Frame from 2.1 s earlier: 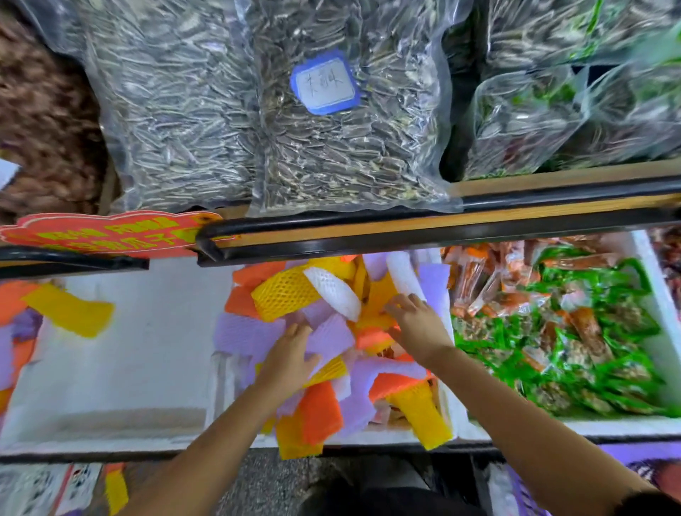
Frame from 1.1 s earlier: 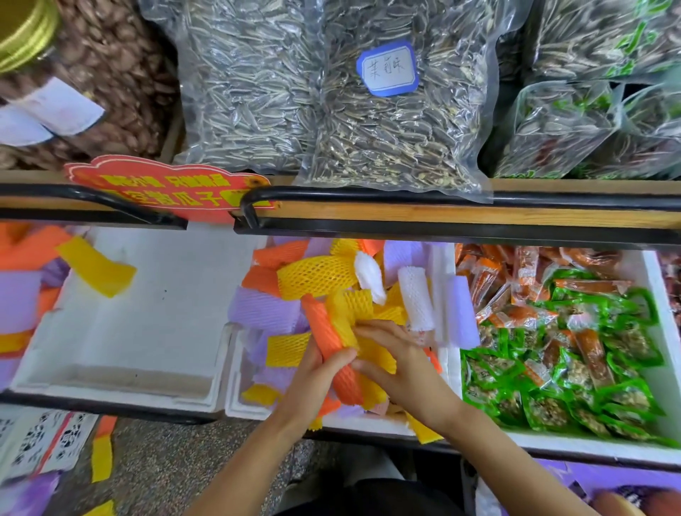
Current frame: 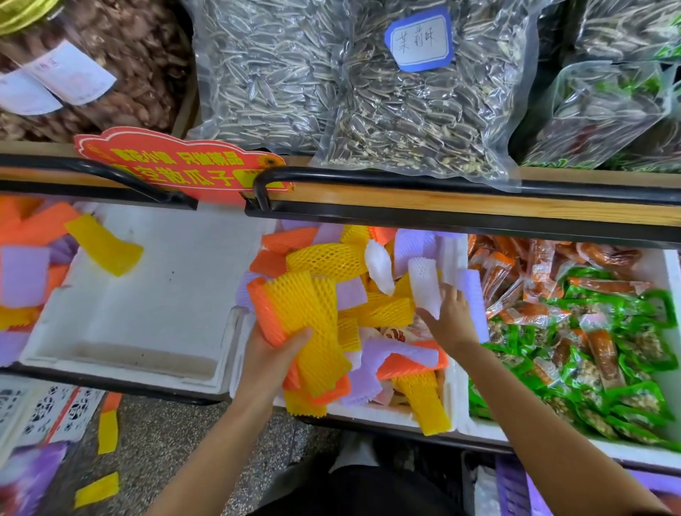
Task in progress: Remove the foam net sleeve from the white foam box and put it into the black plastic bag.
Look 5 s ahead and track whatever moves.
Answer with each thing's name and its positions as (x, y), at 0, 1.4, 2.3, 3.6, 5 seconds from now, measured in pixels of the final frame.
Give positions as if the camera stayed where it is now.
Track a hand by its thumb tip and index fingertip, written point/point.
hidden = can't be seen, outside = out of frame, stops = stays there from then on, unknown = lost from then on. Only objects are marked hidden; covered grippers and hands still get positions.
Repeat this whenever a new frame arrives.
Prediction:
bunch of orange, yellow and white foam sleeves: (300, 332) (331, 332) (291, 358) outside hidden
purple foam net sleeves: (472, 303) (474, 298) (422, 312) outside hidden
left hand: (315, 331)/(295, 309) (347, 336)/(337, 317) (309, 357)/(296, 342) outside unknown
right hand: (417, 311)/(440, 287) (466, 320)/(480, 306) (436, 324)/(444, 300) outside unknown

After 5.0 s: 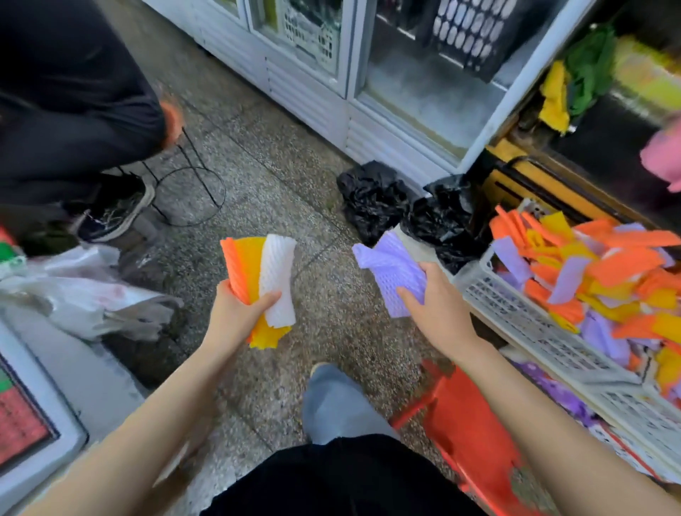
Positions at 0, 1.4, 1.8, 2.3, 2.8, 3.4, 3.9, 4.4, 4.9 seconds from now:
black plastic bag: (375, 199) (375, 199) (375, 199) (375, 199) (378, 196) (377, 193) (371, 168) (380, 181) (372, 249)
bunch of orange, yellow and white foam sleeves: (261, 285) (319, 81) (372, 84) (386, 143) (379, 216) (382, 208) (407, 172) (389, 213) (375, 372)
purple foam net sleeves: (392, 271) (337, 80) (388, 84) (397, 148) (370, 208) (373, 200) (398, 162) (382, 197) (380, 341)
left hand: (281, 286)/(249, 279) (326, 76)/(319, 85) (362, 79)/(364, 82) (383, 140)/(386, 133) (389, 196)/(398, 195) (404, 161)/(405, 162) (408, 120)/(412, 124) (423, 146)/(420, 137) (434, 283)/(442, 282)
right hand: (400, 279)/(413, 260) (322, 86)/(338, 81) (349, 77)/(374, 97) (370, 136)/(385, 163) (369, 207)/(383, 227) (369, 200)/(389, 219) (392, 160)/(411, 188) (373, 194)/(386, 242) (357, 337)/(356, 413)

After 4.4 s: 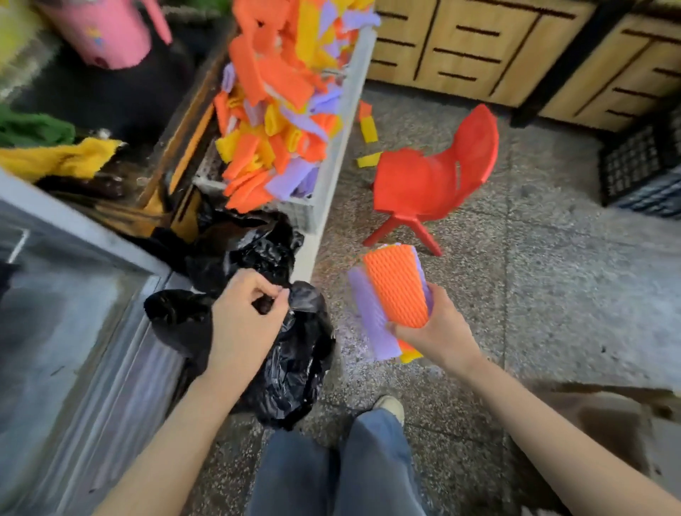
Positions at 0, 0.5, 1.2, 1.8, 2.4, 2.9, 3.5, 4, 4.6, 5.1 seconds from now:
black plastic bag: (279, 351) (456, 294) (670, 51) outside outside outside outside outside outside outside
bunch of orange, yellow and white foam sleeves: (394, 295) (645, 204) outside outside outside outside outside outside outside outside
purple foam net sleeves: (368, 316) (605, 216) outside outside outside outside outside outside hidden hidden
left hand: (288, 289)/(284, 296) (517, 190)/(530, 178) outside outside outside outside outside outside outside outside
right hand: (391, 325)/(426, 282) (635, 233)/outside outside outside outside outside outside outside outside outside

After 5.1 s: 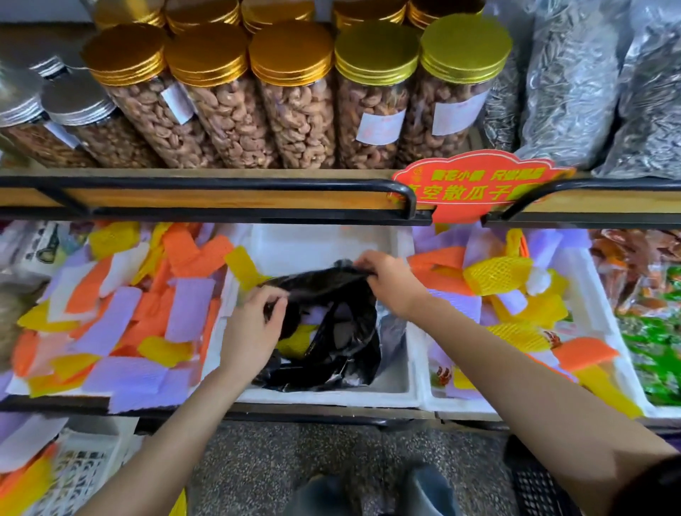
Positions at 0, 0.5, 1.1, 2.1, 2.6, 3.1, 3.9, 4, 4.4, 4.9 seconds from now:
black plastic bag: (325, 330) (307, 341) stops
bunch of orange, yellow and white foam sleeves: (303, 335) (306, 352) stops
thick bunch of multicolored foam sleeves: hidden hidden (502, 355) (511, 317) (550, 340) (522, 346) (575, 326) (574, 328) (521, 323) (514, 326)
left hand: (280, 302)/(287, 298) (463, 329)/(454, 320) (494, 367)/(460, 354) (519, 344)/(505, 333) (556, 352)/(547, 355) (523, 355)/(517, 358) (597, 355)/(556, 333) (598, 356)/(549, 334) (545, 338)/(505, 327) (530, 337)/(496, 327)
right hand: (375, 276)/(356, 266) (507, 343)/(506, 307) (556, 318)/(553, 311) (609, 347)/(617, 318) (583, 374)/(574, 348) (561, 349)/(580, 354) (618, 341)/(591, 331) (613, 351)/(590, 342) (602, 398)/(605, 376) (644, 371)/(633, 370)

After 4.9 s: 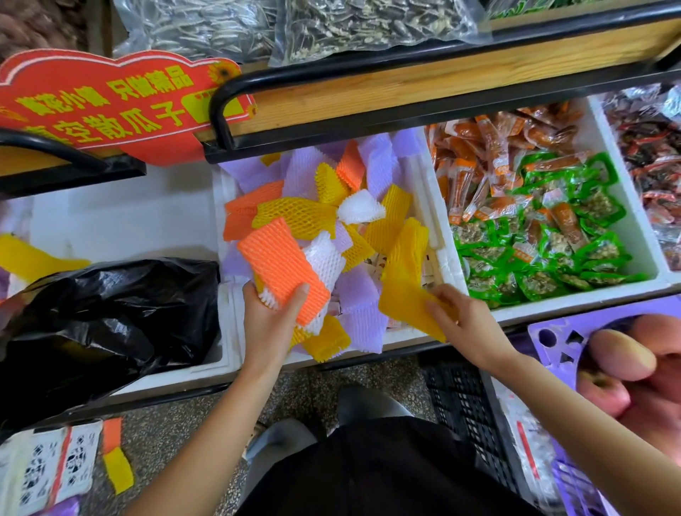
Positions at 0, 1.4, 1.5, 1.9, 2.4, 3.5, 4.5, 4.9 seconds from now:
black plastic bag: (112, 328) (112, 328) (112, 328) (112, 328) (112, 328) (101, 327) (97, 290) (110, 286)
thick bunch of multicolored foam sleeves: (293, 275) (278, 267) (253, 272) (205, 275) (222, 270) (35, 371) (62, 373) (56, 300)
left hand: (305, 285)/(277, 278) (283, 284)/(246, 277) (260, 284)/(225, 279) (206, 291)/(174, 286) (198, 298)/(189, 294) (25, 457)/(16, 411) outside outside
right hand: (428, 295)/(426, 293) (311, 312)/(301, 290) (316, 316)/(314, 295) (340, 285)/(351, 281) (203, 347)/(239, 278) outside (51, 423)/(18, 368) (15, 341)/(48, 291)

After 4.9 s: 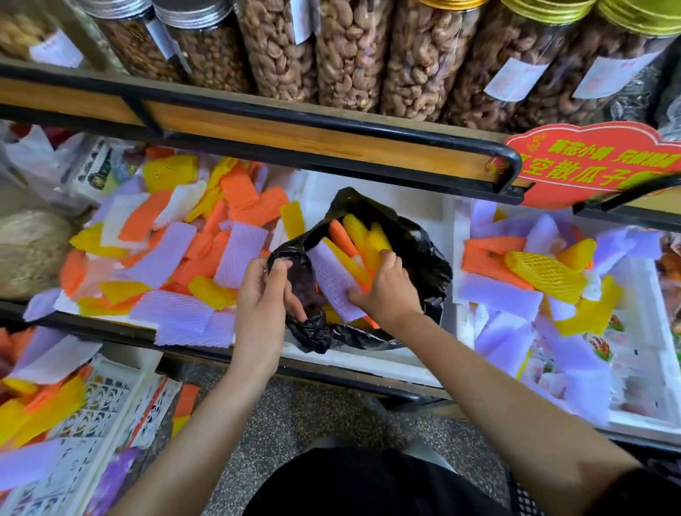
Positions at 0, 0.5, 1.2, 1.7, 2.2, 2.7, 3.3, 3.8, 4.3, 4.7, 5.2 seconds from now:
black plastic bag: (362, 271) (360, 286) (301, 298) stops
thick bunch of multicolored foam sleeves: (349, 268) (333, 286) (336, 299) stops
bunch of purple and yellow foam sleeves: hidden hidden (502, 351) (531, 332) (566, 314) (535, 332) (538, 361) (560, 329) (537, 338) (533, 341) (540, 342)
single purple foam net sleeve: hidden hidden hidden hidden hidden (591, 370) (591, 370) (591, 370) (565, 363) (570, 364) (591, 385)
left hand: (278, 260)/(285, 276) (289, 252)/(292, 267) (496, 323)/(496, 299) (498, 289)/(489, 284) (575, 324)/(566, 321) (539, 334)/(526, 331) (542, 361)/(520, 356) (562, 340)/(545, 342) (541, 334)/(522, 332) (536, 335)/(516, 333) (543, 335)/(522, 333)
right hand: (348, 291)/(380, 261) (349, 319)/(346, 294) (507, 364)/(532, 360) (559, 352)/(565, 338) (567, 341)/(571, 314) (567, 378)/(590, 356) (559, 382)/(569, 364) (575, 355)/(567, 337) (573, 360)/(583, 358) (587, 362)/(589, 356) (599, 392)/(607, 398)

